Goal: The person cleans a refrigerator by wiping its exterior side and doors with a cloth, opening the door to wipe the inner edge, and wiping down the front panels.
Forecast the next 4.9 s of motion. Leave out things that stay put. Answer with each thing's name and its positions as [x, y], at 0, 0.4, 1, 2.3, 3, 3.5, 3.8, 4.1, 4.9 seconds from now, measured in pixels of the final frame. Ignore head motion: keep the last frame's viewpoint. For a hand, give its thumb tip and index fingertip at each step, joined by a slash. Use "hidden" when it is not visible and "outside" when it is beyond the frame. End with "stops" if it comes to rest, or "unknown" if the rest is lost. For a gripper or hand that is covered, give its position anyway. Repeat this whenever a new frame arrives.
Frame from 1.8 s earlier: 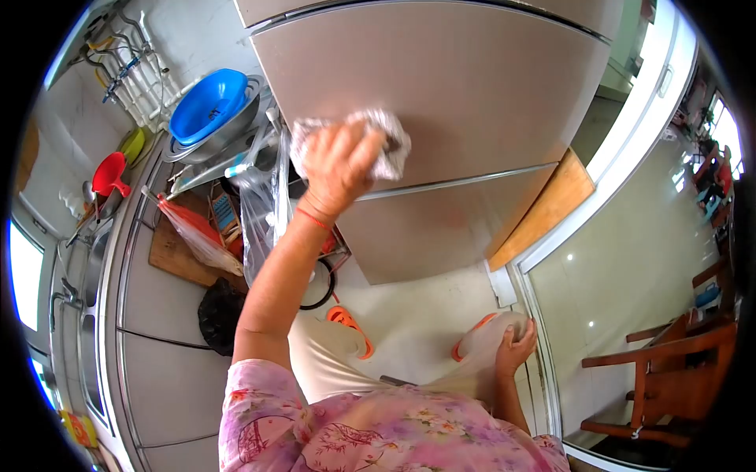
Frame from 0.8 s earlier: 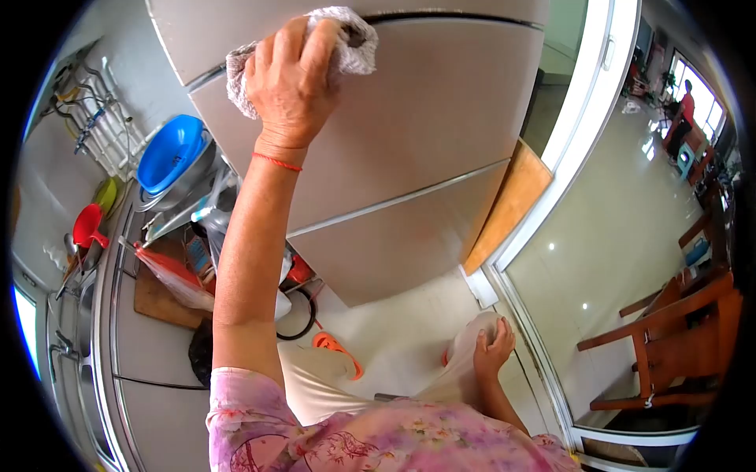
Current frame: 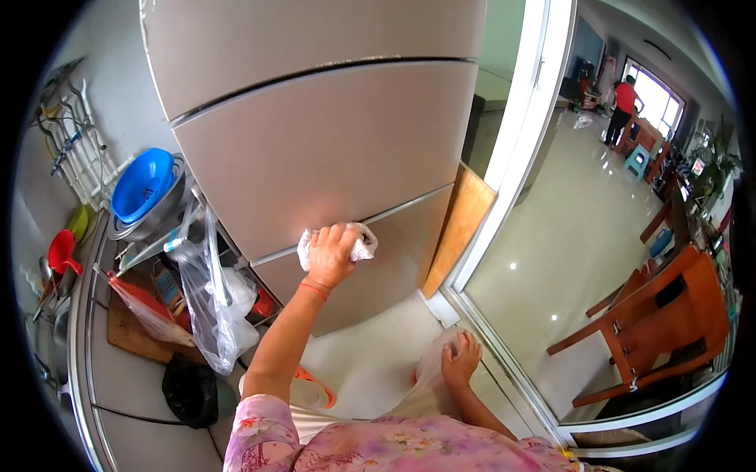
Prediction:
pale pink cleaning cloth: [343, 241] [210, 237] [250, 314] [470, 372] [447, 125] [434, 249] [362, 314] [254, 331] [232, 315]
beige mid-size refrigerator door of the soft-freeze compartment: [337, 153] [337, 153] [357, 184] [531, 203] [534, 224] [510, 219] [458, 207] [323, 215] [325, 154]
left hand: [345, 251]/[351, 229] [206, 238]/[206, 223] [264, 329]/[244, 296] [465, 388]/[453, 324] [442, 129]/[422, 112] [430, 261]/[428, 232] [359, 328]/[355, 293] [256, 344]/[249, 320] [237, 329]/[222, 310]
right hand: [446, 348]/[459, 335] [444, 347]/[457, 334] [422, 347]/[442, 326] [629, 358]/[665, 255] [655, 343]/[675, 261] [602, 381]/[646, 258] [397, 389]/[509, 242] [196, 214]/[181, 166] [227, 180]/[209, 148]

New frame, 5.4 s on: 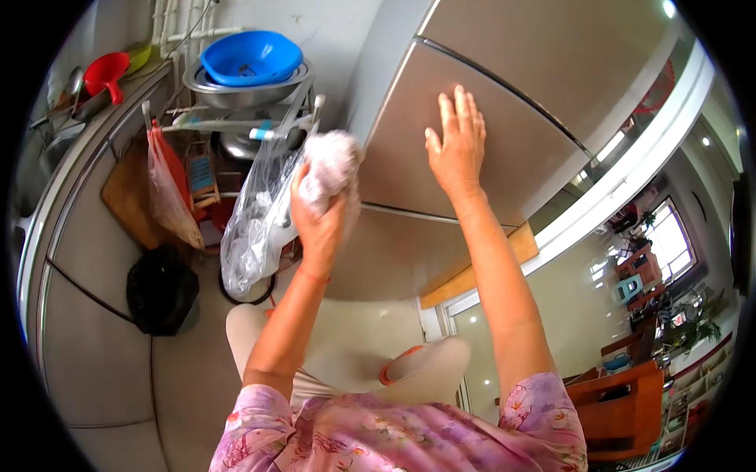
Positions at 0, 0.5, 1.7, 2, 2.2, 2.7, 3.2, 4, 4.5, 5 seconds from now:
pale pink cleaning cloth: [330, 171] [441, 110] [335, 233] [344, 232] [353, 247] [382, 331] [378, 343] [347, 241] [346, 232] [376, 140]
beige freezer door: [402, 254] [402, 254] [402, 254] [402, 254] [394, 250] [382, 288] [394, 293] [393, 254] [400, 258] [400, 258]
left hand: [338, 195]/[314, 165] [426, 124]/[444, 108] [336, 246]/[323, 221] [339, 242]/[343, 218] [351, 256]/[344, 234] [379, 346]/[368, 306] [374, 357]/[372, 315] [339, 246]/[334, 223] [337, 234]/[333, 215] [380, 156]/[336, 117]
right hand: [428, 131]/[440, 96] [421, 165]/[433, 149] [433, 264]/[443, 246] [416, 308]/[424, 295] [414, 294]/[425, 280] [419, 294]/[422, 273] [403, 300]/[401, 284] [374, 263]/[381, 245] [431, 333]/[435, 323] [481, 344]/[492, 335]

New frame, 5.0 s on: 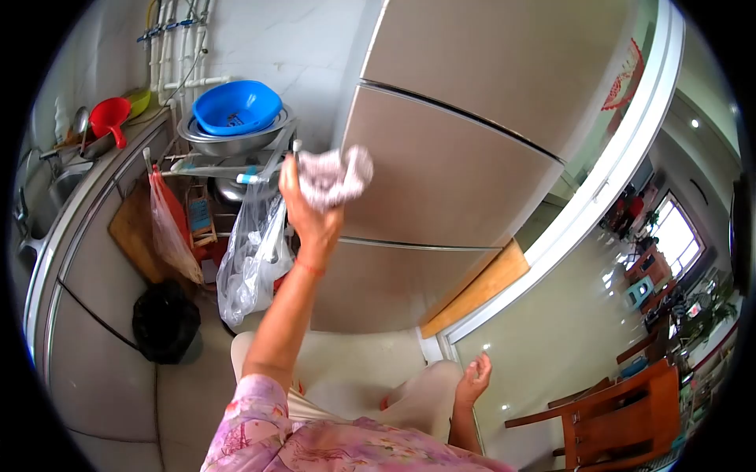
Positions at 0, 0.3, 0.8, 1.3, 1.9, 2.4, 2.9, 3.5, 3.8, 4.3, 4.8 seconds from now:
pale pink cleaning cloth: [332, 177] [425, 108] [415, 170] [382, 251] [451, 121] [448, 244] [534, 157] [522, 145] [508, 195] [422, 295] [420, 144]
left hand: [340, 190]/[294, 160] [408, 130]/[417, 80] [402, 181]/[421, 165] [371, 259]/[385, 242] [437, 144]/[462, 113] [457, 259]/[467, 252] [513, 165]/[542, 150] [543, 158]/[561, 152] [509, 214]/[524, 211] [428, 305]/[437, 295] [395, 165]/[416, 135]
right hand: [471, 365]/[482, 355] [482, 375]/[495, 371] [452, 360]/[467, 353] [454, 366]/[470, 360] [448, 364]/[465, 357] [451, 364]/[468, 357] [456, 369]/[473, 361] [450, 359]/[464, 350] stops

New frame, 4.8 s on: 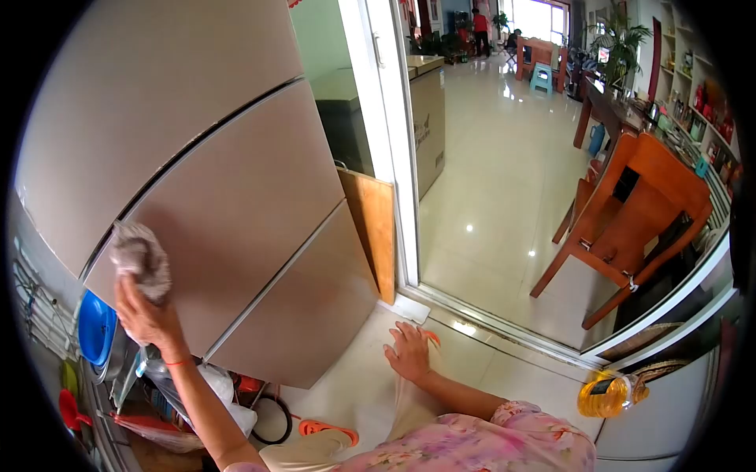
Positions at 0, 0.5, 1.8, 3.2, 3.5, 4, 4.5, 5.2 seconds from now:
pale pink cleaning cloth: [142, 262] [291, 342] [325, 227] [150, 123] [115, 189] [226, 131] [199, 65] hidden
left hand: [152, 293]/[125, 273] [292, 352]/[278, 337] [160, 299]/[130, 311] [158, 307]/[127, 320] [156, 306]/[132, 311] [153, 321]/[130, 318] [154, 318]/[139, 319] unknown
right hand: [387, 347]/[393, 331] [386, 361]/[391, 342] [322, 247]/[318, 220] [142, 138]/[127, 119] [137, 210]/[116, 203] [214, 136]/[222, 110] [179, 100]/[207, 59] unknown

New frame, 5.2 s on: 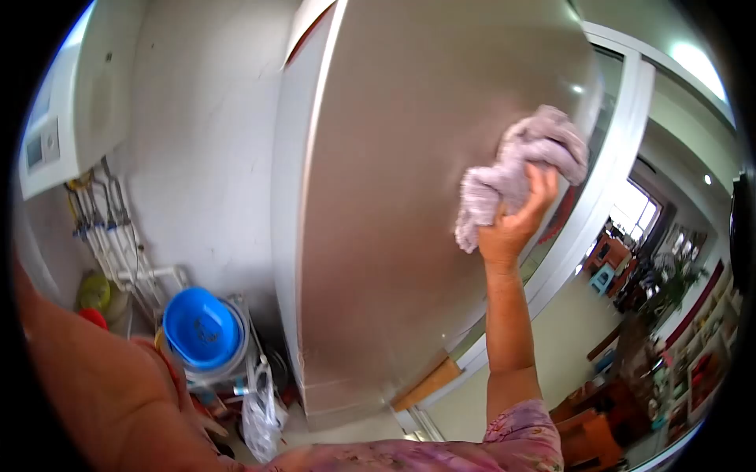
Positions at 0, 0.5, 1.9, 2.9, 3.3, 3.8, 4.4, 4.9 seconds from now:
pale pink cleaning cloth: [517, 168] [521, 188] [524, 197] [577, 40] [583, 162] [478, 327] [476, 329] [467, 340]
right hand: [495, 184]/[530, 162] [493, 207]/[543, 191] [494, 213]/[528, 198] [570, 55]/[597, 36] [572, 175]/[595, 157] [468, 324]/[491, 323] [465, 327]/[488, 326] [453, 338]/[480, 339]

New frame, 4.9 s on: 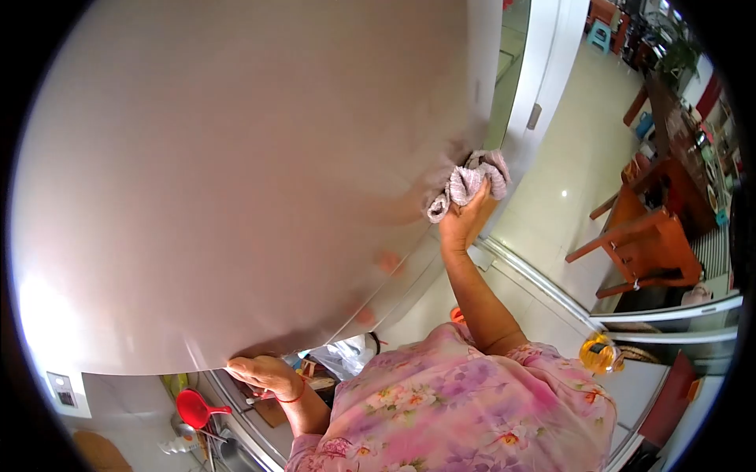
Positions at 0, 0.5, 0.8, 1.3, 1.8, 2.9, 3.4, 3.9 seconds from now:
pale pink cleaning cloth: [469, 183] [411, 265] [410, 262] [462, 179] [442, 123] [498, 30] hidden hidden
left hand: [221, 362]/[219, 331] [237, 355]/[223, 321] [244, 352]/[226, 322] [259, 328]/[244, 326] [262, 325]/[246, 324] [294, 312]/[290, 305] unknown
right hand: [449, 188]/[487, 173] [383, 289]/[409, 266] [368, 286]/[382, 264] [462, 172]/[480, 161] [429, 130]/[466, 103] [488, 33]/[520, 20] unknown

